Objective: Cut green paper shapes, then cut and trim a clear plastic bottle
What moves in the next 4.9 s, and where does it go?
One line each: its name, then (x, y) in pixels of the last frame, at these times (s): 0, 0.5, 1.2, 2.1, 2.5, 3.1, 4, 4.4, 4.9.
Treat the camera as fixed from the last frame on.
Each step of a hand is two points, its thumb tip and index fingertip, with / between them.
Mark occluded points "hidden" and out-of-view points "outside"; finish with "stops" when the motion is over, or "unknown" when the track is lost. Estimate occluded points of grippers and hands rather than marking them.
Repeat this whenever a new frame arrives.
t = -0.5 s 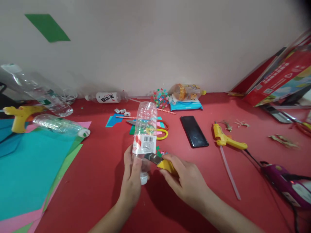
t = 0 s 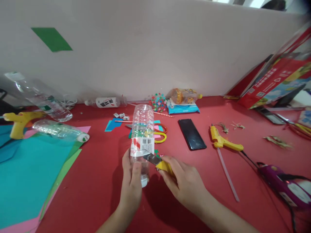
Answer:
clear plastic bottle with white cap: (143, 141) (141, 139) (139, 140) (138, 139) (154, 145) (159, 148) (143, 142) (144, 143) (149, 147)
yellow and black utility knife: (162, 164) (157, 165) (153, 166) (161, 159) (165, 154) (181, 153) (173, 158) (173, 160) (177, 160)
red and white bottle label: (142, 146) (141, 145) (138, 146) (137, 144) (151, 153) (157, 155) (142, 148) (142, 148) (147, 152)
left hand: (139, 160)/(132, 150) (138, 158)/(128, 148) (135, 157)/(128, 146) (131, 152)/(128, 141) unknown
right hand: (163, 170)/(160, 159) (157, 173)/(154, 164) (156, 174)/(153, 159) (164, 163)/(163, 151) (156, 162)/(164, 161) (172, 152)/(173, 155) (164, 162)/(166, 165) (164, 164)/(164, 166) (168, 161)/(170, 165)

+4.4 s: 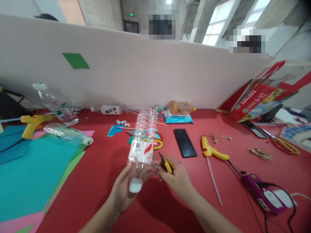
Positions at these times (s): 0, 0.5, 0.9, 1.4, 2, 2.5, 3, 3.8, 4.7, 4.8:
clear plastic bottle with white cap: (143, 148) (147, 151) (146, 151) (147, 152) (153, 153) (157, 150) (151, 151) (148, 150) (143, 148) (141, 147)
yellow and black utility knife: (166, 164) (170, 164) (170, 166) (170, 162) (173, 162) (171, 169) (167, 166) (163, 164) (182, 147) (192, 145)
red and white bottle label: (141, 152) (145, 156) (145, 156) (145, 156) (150, 159) (154, 161) (149, 155) (146, 154) (142, 150) (140, 149)
left hand: (134, 160)/(146, 163) (140, 162)/(154, 165) (138, 163)/(150, 166) (138, 164)/(150, 163) (148, 173)/(148, 161) (158, 179)/(144, 154) (147, 168)/(146, 158) (153, 172)/(146, 158) (145, 167)/(141, 156) (146, 167)/(142, 155)
right hand: (159, 167)/(159, 169) (162, 165)/(164, 169) (159, 169)/(162, 171) (162, 171)/(165, 169) (164, 167)/(166, 165) (159, 173)/(164, 175) (167, 173)/(167, 166) (166, 168)/(166, 164) (180, 154)/(178, 150) (184, 152)/(182, 149)

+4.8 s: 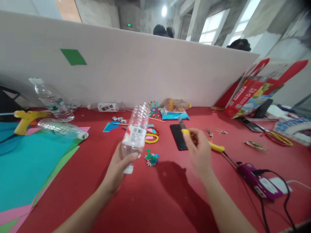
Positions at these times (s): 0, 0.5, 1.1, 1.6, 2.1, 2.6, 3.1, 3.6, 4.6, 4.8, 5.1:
clear plastic bottle with white cap: (136, 135) (153, 145) (155, 147) (147, 140) (145, 139) (144, 139) (146, 140) (128, 129) (138, 140) (129, 137) (145, 141)
yellow and black utility knife: (185, 131) (162, 148) (175, 153) (175, 150) (165, 153) (170, 157) (171, 156) (168, 167) (150, 170) (146, 178) (164, 156)
red and white bottle label: (135, 137) (151, 149) (154, 149) (144, 144) (138, 141) (138, 142) (155, 147) (148, 164) hidden hidden hidden
left hand: (140, 153)/(137, 144) (155, 164)/(149, 149) (154, 165)/(153, 152) (145, 160)/(144, 149) (136, 156)/(144, 152) (135, 157)/(144, 154) (139, 160)/(145, 150) (131, 144)/(129, 139) (134, 150)/(141, 154) (128, 149)/(133, 150) (143, 158)/(145, 159)
right hand: (177, 137)/(176, 135) (158, 150)/(161, 149) (170, 143)/(169, 144) (166, 148)/(167, 150) (159, 156)/(164, 159) (161, 148)/(160, 150) (163, 148)/(165, 148) (156, 163)/(161, 169) (151, 178)/(136, 171) (148, 177)/(138, 165) (159, 160)/(160, 159)

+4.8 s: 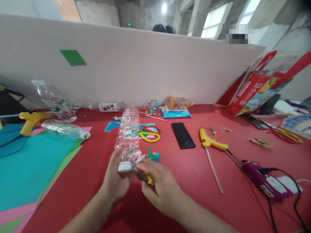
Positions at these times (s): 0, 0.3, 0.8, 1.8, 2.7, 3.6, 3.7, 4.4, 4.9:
clear plastic bottle with white cap: (128, 137) (145, 140) (143, 138) (150, 140) (147, 140) (147, 140) (147, 140) (149, 144) (150, 138)
yellow and black utility knife: (146, 178) (164, 156) (160, 155) (170, 151) (167, 154) (166, 154) (167, 152) (168, 152) (163, 152)
left hand: (127, 148)/(133, 149) (143, 158)/(145, 158) (143, 158)/(144, 153) (155, 165)/(147, 157) (153, 158)/(147, 155) (152, 158)/(145, 155) (152, 161)/(145, 155) (153, 161)/(146, 156) (152, 161)/(141, 156)
right hand: (148, 176)/(138, 165) (159, 159)/(160, 159) (159, 160)/(156, 149) (159, 153)/(163, 157) (160, 156)/(158, 157) (156, 155)/(159, 159) (155, 155)/(159, 158) (158, 158)/(160, 159) (160, 159)/(165, 161)

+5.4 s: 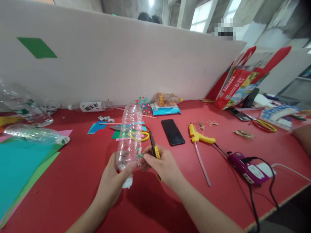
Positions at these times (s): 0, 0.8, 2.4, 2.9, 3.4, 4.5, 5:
clear plastic bottle with white cap: (130, 140) (130, 141) (171, 137) (167, 136) (166, 137) (162, 139) (159, 141)
yellow and black utility knife: (155, 151) (155, 152) (184, 143) (180, 144) (180, 143) (175, 145) (172, 147)
right hand: (145, 155)/(144, 155) (143, 156)/(144, 155) (179, 125)/(173, 132) (175, 129)/(174, 134) (175, 128)/(174, 133) (170, 132)/(172, 137) (166, 135)/(167, 139)

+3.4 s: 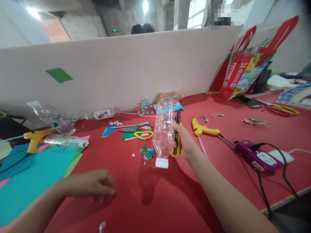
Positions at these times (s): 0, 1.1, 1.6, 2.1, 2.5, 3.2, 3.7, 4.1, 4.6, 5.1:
clear plastic bottle with white cap: (164, 131) (161, 134) (159, 136) (155, 139) (148, 137) (137, 134) (140, 137) (145, 139) stops
yellow and black utility knife: (177, 135) (174, 138) (171, 140) (168, 141) (166, 141) (156, 142) (165, 141) (156, 146) (161, 139) (162, 140)
left hand: (121, 176)/(122, 176) (136, 194)/(141, 168) outside unknown
right hand: (170, 122)/(172, 127) (167, 126)/(170, 131) (164, 130)/(167, 134) (158, 134)/(162, 134) (158, 134)/(162, 130) (156, 147)/(153, 142) (157, 142)/(157, 141) (159, 145)/(152, 141) (158, 140)/(157, 141) (158, 142)/(155, 138)

